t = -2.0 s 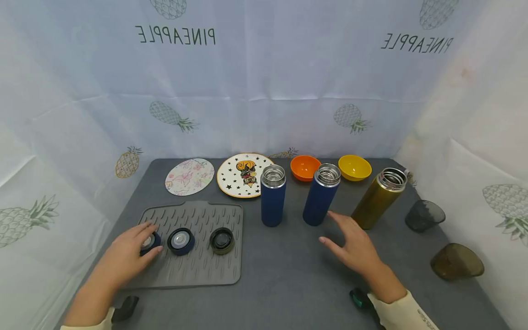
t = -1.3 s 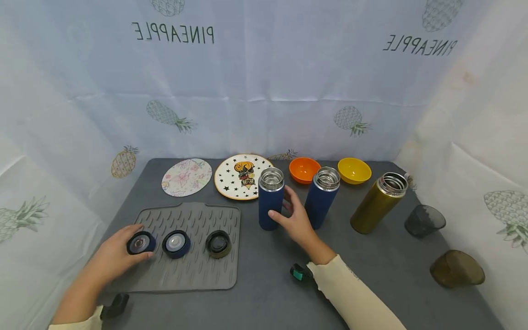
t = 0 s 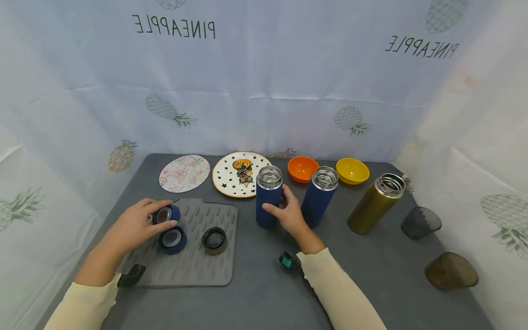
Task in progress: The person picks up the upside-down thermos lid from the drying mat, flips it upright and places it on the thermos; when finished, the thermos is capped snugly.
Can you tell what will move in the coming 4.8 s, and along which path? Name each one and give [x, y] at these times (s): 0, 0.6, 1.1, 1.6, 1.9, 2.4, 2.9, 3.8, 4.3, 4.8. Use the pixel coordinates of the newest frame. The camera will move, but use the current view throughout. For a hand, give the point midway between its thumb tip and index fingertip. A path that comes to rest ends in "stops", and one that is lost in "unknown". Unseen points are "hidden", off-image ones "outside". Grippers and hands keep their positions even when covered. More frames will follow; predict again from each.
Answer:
navy thermos lid with dark top: [166, 215] [202, 200] [216, 198] [229, 188] [237, 174] [249, 162] [260, 164] [271, 172] stops
left hand: [169, 215] [206, 199] [221, 196] [232, 185] [237, 172] [246, 165] [258, 168] [271, 176] stops

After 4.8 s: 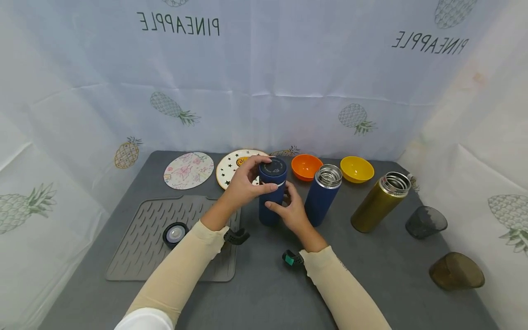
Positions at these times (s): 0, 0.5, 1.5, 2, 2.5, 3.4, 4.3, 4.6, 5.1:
left hand: [273, 173] [272, 171] [277, 165] [263, 167] [278, 167] [265, 171] [279, 167] [271, 168] [264, 171]

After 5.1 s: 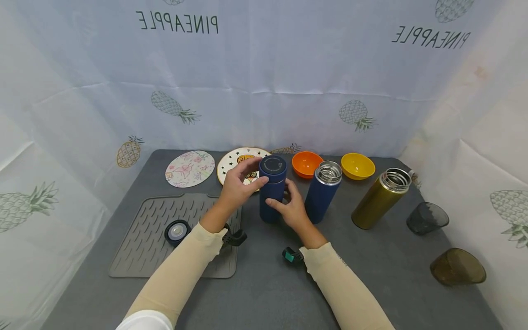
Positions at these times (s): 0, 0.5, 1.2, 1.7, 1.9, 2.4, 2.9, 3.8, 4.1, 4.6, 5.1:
left hand: [263, 169] [274, 166] [272, 165] [261, 168] [266, 169] [280, 165] [273, 165] [280, 166] [277, 165] [272, 167] [270, 166]

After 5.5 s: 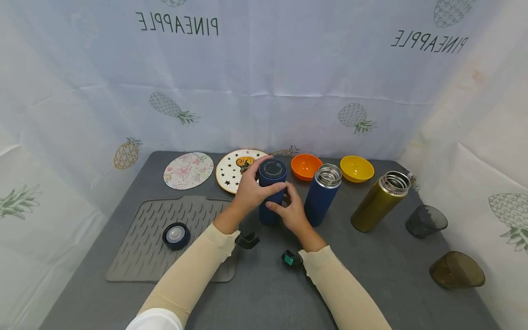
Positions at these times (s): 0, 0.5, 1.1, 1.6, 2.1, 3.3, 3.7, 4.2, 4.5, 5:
navy thermos lid with silver top: [176, 236] [176, 236] [176, 236] [176, 236] [176, 236] [176, 236] [177, 235] [184, 217] [199, 212] [218, 215]
left hand: [277, 169] [273, 169] [273, 171] [251, 184] [213, 209] [181, 237] [183, 234] [188, 213] [205, 211] [224, 218]
right hand: [272, 191] [273, 191] [273, 191] [283, 198] [311, 218] [329, 202] [325, 202] stops

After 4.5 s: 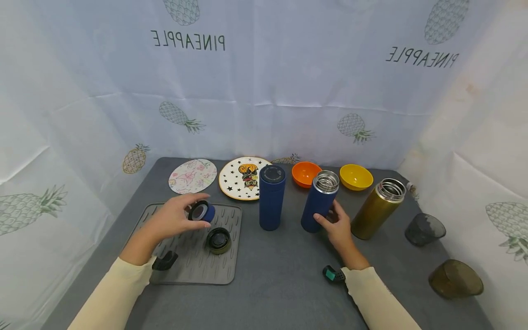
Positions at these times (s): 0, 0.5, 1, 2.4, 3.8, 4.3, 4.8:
navy thermos lid with silver top: [202, 213] [220, 215] [238, 223] [306, 206] [329, 172] stops
left hand: [208, 212] [226, 220] [244, 228] [314, 211] [336, 170] [334, 174] [334, 174]

